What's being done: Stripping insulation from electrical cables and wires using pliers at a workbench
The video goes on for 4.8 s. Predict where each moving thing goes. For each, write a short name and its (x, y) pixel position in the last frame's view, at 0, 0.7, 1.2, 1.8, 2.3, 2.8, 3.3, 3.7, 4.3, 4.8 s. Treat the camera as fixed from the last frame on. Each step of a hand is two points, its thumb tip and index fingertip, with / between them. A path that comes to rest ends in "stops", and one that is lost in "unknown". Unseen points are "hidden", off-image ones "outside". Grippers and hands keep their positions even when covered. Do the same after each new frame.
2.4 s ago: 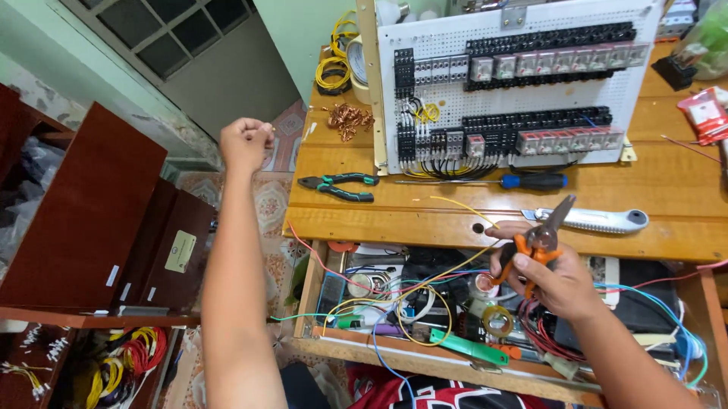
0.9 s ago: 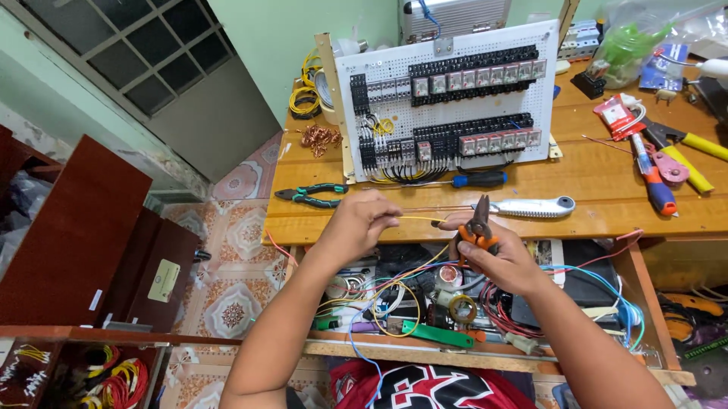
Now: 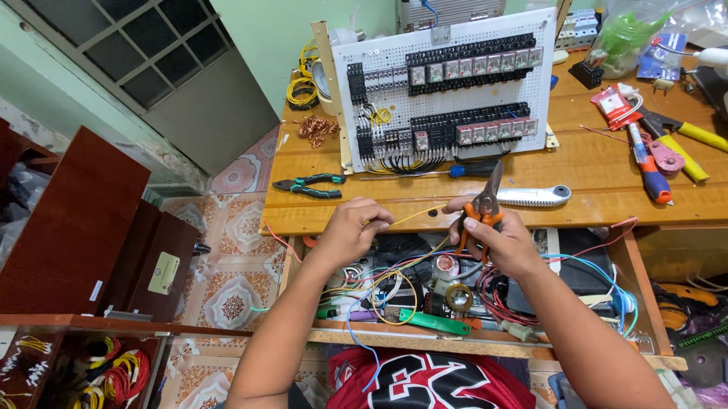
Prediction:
orange-handled wire snips: (483, 209) (503, 193) (504, 194) (503, 198) (491, 200) (450, 223) (579, 141) (587, 172) (591, 171) (580, 174)
long yellow wire: (428, 211) (457, 177) (463, 179) (463, 181) (453, 181) (413, 195) (400, 196) (405, 197) (411, 206) (407, 208)
left hand: (390, 224)/(392, 225) (311, 201)/(307, 189) unknown
right hand: (465, 223)/(449, 203) (485, 198)/(470, 180) (488, 201)/(474, 184) (484, 203)/(471, 184) (471, 208)/(460, 185) (436, 234)/(423, 214) (558, 158)/(559, 139) (570, 179)/(590, 162) (579, 182)/(600, 165) (554, 188)/(566, 163)

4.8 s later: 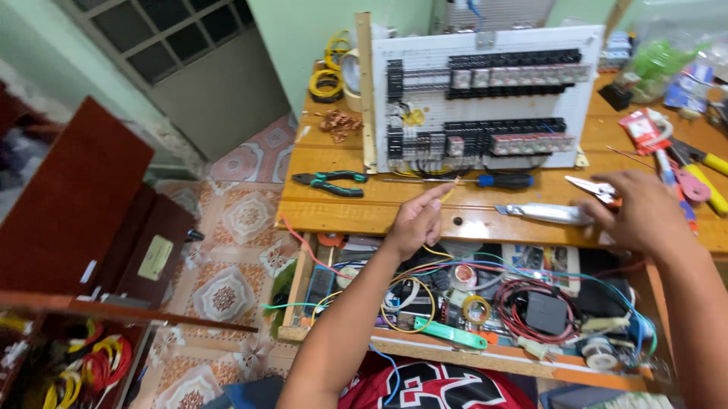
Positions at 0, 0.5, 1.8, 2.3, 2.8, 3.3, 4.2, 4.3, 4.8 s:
white utility knife: (548, 212) (536, 207) (521, 211) (524, 212) (484, 222) stops
long yellow wire: (432, 211) (432, 213) (462, 232) (450, 222) (451, 231) stops
left hand: (439, 203)/(452, 185) (441, 203)/(450, 184) (464, 226)/(477, 222) (453, 209)/(459, 201) (456, 215)/(460, 203) (452, 217)/(460, 205) (459, 220)/(467, 204) stops
right hand: (581, 205)/(595, 181) (531, 223)/(533, 197) (493, 215)/(495, 215) (521, 210)/(510, 191) (483, 228)/(483, 201) (482, 229)/(481, 204) (483, 227)/(481, 205) (482, 227)/(481, 204) (479, 230)/(475, 201)

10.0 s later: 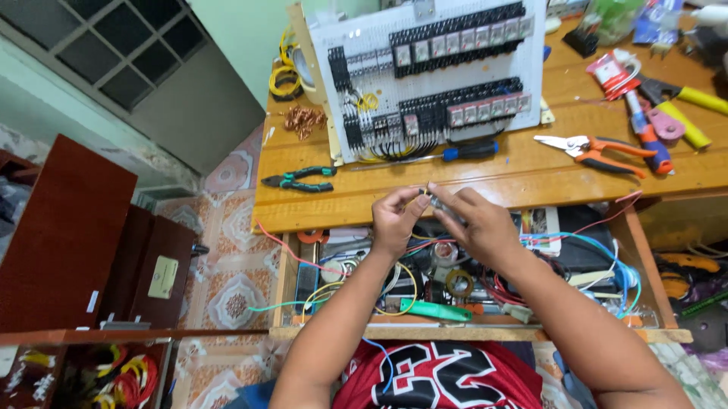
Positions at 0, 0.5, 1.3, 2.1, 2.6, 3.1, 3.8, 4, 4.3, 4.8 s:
white utility knife: (444, 207) (441, 209) (440, 209) (447, 202) (478, 184) (495, 176) (529, 188) stops
long yellow wire: (414, 209) (414, 206) (413, 207) (399, 225) (301, 198) (356, 210) (266, 282) (244, 286) (246, 286) (270, 293)
left hand: (425, 198)/(423, 190) (427, 188)/(422, 187) (432, 186)/(425, 187) (397, 178)/(396, 173) (265, 148)/(266, 138) (338, 168)/(338, 156) (218, 257)/(218, 241) (195, 266)/(195, 255) (198, 265)/(202, 258) (243, 251)/(250, 250)
right hand: (440, 215)/(433, 190) (438, 216)/(429, 191) (438, 215)/(431, 190) (444, 211)/(438, 179) (469, 196)/(472, 167) (484, 186)/(491, 168) (404, 224)/(402, 213) (404, 221)/(407, 222) (359, 205)/(365, 201) (250, 162)/(255, 163)

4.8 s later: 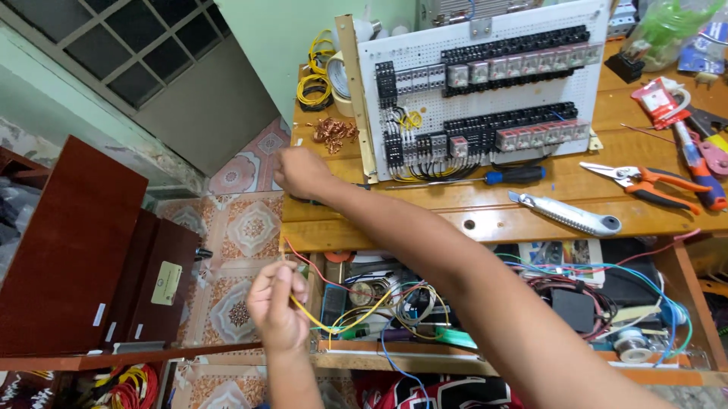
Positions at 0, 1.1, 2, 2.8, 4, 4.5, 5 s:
white utility knife: (568, 215) (568, 215) (568, 215) (568, 215) (540, 193) (510, 208) (511, 207)
long yellow wire: (315, 320) (459, 232) (506, 232) (501, 244) (472, 214) (484, 221) (487, 222)
left hand: (286, 273)/(294, 272) (462, 199)/(462, 189) (505, 203)/(509, 194) (515, 215)/(519, 210) (469, 191)/(473, 183) (490, 201)/(496, 187) (494, 205)/(497, 186)
right hand: (283, 172)/(287, 173) (464, 181)/(452, 184) (529, 199)/(523, 209) (543, 196)/(538, 210) (541, 209)/(542, 186) (512, 217)/(508, 191) (514, 215)/(511, 192)

